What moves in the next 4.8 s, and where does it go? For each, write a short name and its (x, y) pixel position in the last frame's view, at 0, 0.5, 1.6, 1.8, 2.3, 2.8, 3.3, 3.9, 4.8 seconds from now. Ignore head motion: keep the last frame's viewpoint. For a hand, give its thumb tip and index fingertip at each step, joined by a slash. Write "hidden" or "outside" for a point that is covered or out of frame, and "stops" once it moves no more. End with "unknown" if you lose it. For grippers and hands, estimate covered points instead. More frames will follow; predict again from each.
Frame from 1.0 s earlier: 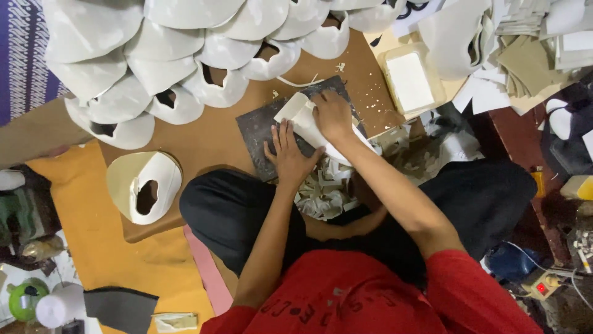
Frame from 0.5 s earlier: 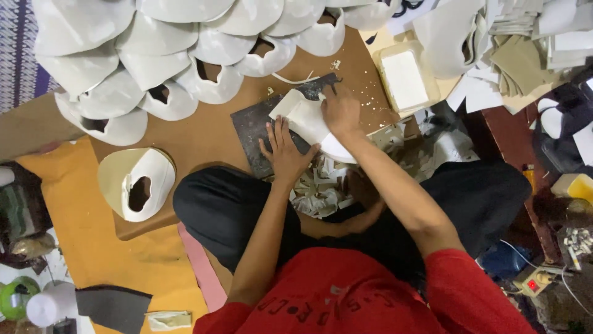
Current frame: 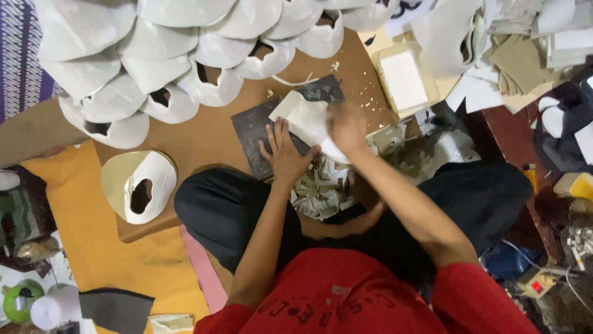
white shoe upper with tan lining: (314, 126) (314, 127) (314, 129) (315, 128) (314, 125) (327, 128) (332, 133) (328, 136) (337, 136)
small crumpled off-white wad: (329, 113) hidden hidden (296, 84) (297, 89) (302, 95) (279, 117) (271, 131) hidden
left hand: (320, 147)/(287, 123) (319, 146)/(284, 122) (315, 148)/(287, 123) (318, 147)/(286, 124) (319, 144)/(286, 122) (292, 61)/(293, 62) (307, 68)/(304, 87) (312, 59)/(301, 80) (309, 122)/(305, 109)
right hand: (331, 118)/(332, 112) (330, 113)/(331, 105) (293, 93)/(294, 90) (298, 85)/(298, 79) (298, 90)/(298, 84) (301, 97)/(301, 89) (278, 118)/(278, 111) (276, 127)/(274, 123) (307, 152)/(303, 153)

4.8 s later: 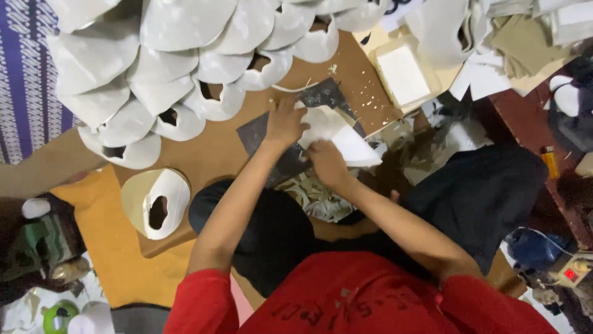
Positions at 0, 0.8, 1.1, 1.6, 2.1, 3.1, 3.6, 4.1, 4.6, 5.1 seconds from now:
white shoe upper with tan lining: (338, 136) (323, 135) (323, 125) (328, 134) (323, 134) (323, 132) (320, 131) (313, 133) (308, 137) (308, 132)
small crumpled off-white wad: hidden (316, 114) (307, 128) (341, 105) (310, 111) (316, 103) (320, 100) (318, 110) (317, 116) (360, 92)
left hand: (309, 125)/(304, 113) (306, 142)/(299, 120) (307, 140)/(298, 118) (308, 143)/(299, 119) (307, 141)/(298, 118) (296, 135)/(297, 120) (292, 131)/(273, 106) (282, 119)/(275, 113) (287, 123)/(285, 121) (263, 105)/(268, 106)
right hand: (309, 155)/(306, 156) (315, 117)/(313, 111) (312, 134)/(309, 126) (341, 108)/(341, 101) (308, 114)/(305, 107) (321, 126)/(328, 119) (320, 102)/(323, 94) (314, 115)/(314, 108) (315, 118)/(312, 107) (355, 99)/(352, 88)

